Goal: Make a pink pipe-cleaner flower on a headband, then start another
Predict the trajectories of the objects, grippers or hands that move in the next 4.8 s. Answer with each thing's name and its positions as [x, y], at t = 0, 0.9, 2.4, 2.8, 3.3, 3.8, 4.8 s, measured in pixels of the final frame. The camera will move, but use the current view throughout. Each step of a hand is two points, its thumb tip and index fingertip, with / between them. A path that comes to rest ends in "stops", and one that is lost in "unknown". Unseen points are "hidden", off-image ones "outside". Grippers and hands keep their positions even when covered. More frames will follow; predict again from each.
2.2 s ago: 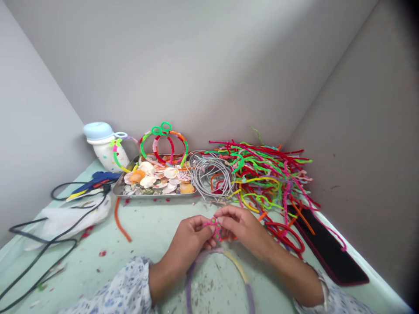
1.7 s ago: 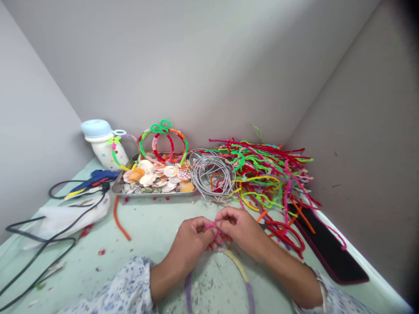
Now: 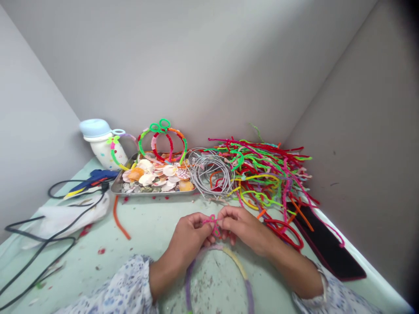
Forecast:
pink pipe-cleaner flower: [213, 223] [214, 226] [217, 234] [215, 232] [216, 232] [214, 230] [210, 221]
small thin stick: hidden hidden hidden hidden [199, 197] [198, 195] [217, 220]
left hand: [218, 224]/[216, 226] [217, 227]/[216, 230] [219, 238]/[221, 239] [218, 239]/[221, 238] [217, 239]/[220, 236] [217, 236]/[219, 232] [214, 228]/[220, 225]
right hand: [220, 224]/[218, 227] [220, 229]/[218, 234] [209, 210]/[208, 212] [208, 198]/[207, 199] [205, 199]/[203, 200] [206, 194]/[202, 195] [219, 223]/[211, 221]

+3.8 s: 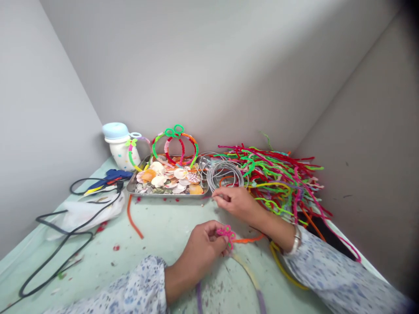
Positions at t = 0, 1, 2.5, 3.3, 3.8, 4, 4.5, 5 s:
pink pipe-cleaner flower: [226, 235] [222, 225] stops
small thin stick: [210, 199] [229, 225] [227, 227] [228, 230] [228, 230] [230, 231] [231, 232] hidden
left hand: [230, 240]/[232, 237] [227, 233]/[232, 230] stops
right hand: [218, 199]/[213, 199] [231, 228]/[223, 225] [243, 237]/[227, 236] [242, 238]/[225, 231] [240, 237]/[225, 232] [241, 234]/[226, 231] [242, 235]/[227, 231] [241, 225]/[228, 223]

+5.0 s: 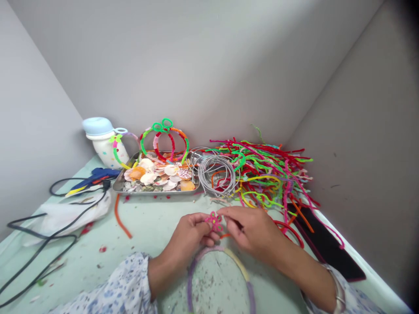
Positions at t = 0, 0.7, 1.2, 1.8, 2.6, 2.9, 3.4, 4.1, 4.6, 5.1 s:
right hand: [230, 220]/[217, 218] [221, 229]/[217, 219] [219, 227]/[216, 222] [221, 228]/[217, 224] [220, 230]/[215, 224] [219, 228]/[215, 223] [220, 230]/[215, 224] [219, 228]/[214, 223] [227, 227]/[216, 225] [224, 230]/[215, 231]

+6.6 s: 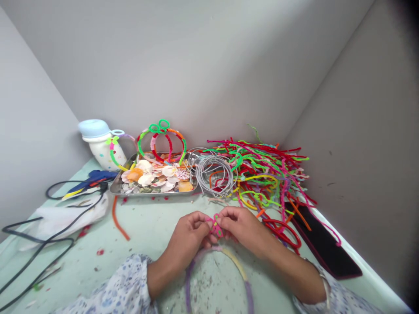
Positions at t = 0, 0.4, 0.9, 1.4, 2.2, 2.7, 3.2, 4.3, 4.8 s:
pink pipe-cleaner flower: [215, 225] [215, 226] [215, 226] [215, 224] [214, 225] [214, 229] [215, 229] [233, 201] [263, 180]
left hand: [215, 223]/[214, 225] [216, 223]/[215, 226] [216, 225]/[217, 228] [217, 228]/[216, 227] [214, 229]/[214, 231] [214, 233]/[213, 233] [217, 231]/[214, 232] [189, 192]/[189, 191] [190, 190]/[191, 191]
right hand: [221, 222]/[219, 227] [218, 222]/[218, 229] [218, 222]/[219, 230] [219, 219]/[219, 226] [216, 220]/[217, 228] [215, 226]/[216, 230] [215, 224]/[216, 230] [236, 196]/[234, 195] [266, 178]/[266, 178]

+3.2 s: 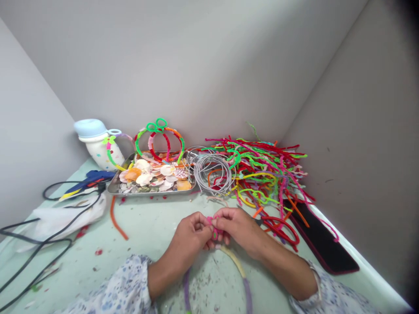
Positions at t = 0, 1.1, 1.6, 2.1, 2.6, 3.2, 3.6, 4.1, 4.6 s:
pink pipe-cleaner flower: [213, 227] [231, 199] [260, 178] [243, 194] [239, 201] [243, 203] [233, 209] [225, 204] [223, 202]
purple, yellow and green headband: [217, 248] [217, 248] [217, 248] [219, 228] [224, 203] [232, 210] [227, 215] [231, 224] [226, 213]
left hand: [215, 229]/[212, 230] [186, 191]/[187, 190] [187, 189]/[188, 189] [209, 228]/[208, 231] [212, 206]/[216, 204] [230, 219]/[227, 220] [233, 219]/[234, 216] [226, 210]/[226, 215] [224, 206]/[224, 206]
right hand: [213, 223]/[215, 228] [233, 194]/[232, 193] [263, 176]/[263, 176] [245, 191]/[244, 191] [241, 194]/[240, 204] [246, 198]/[250, 205] [236, 204]/[236, 208] [242, 204]/[230, 200] [240, 206]/[237, 223]

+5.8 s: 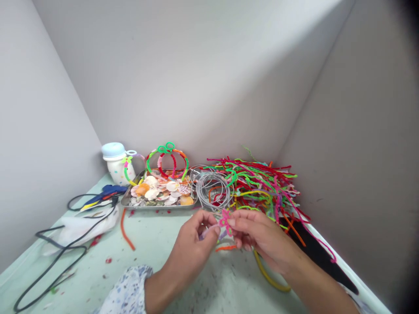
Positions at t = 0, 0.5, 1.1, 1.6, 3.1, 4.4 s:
purple, yellow and green headband: [217, 229] [216, 235] [217, 235] [219, 233] [216, 236] [218, 241]
left hand: [221, 226]/[217, 230] [221, 230]/[218, 233] [220, 229]/[219, 237] [221, 233]/[218, 239] [225, 234]/[226, 231] [231, 241]/[234, 245]
right hand: [229, 221]/[232, 231] [228, 224]/[230, 233] [229, 221]/[227, 224] [228, 226]/[227, 230] [226, 226]/[233, 233] [225, 229]/[231, 231]

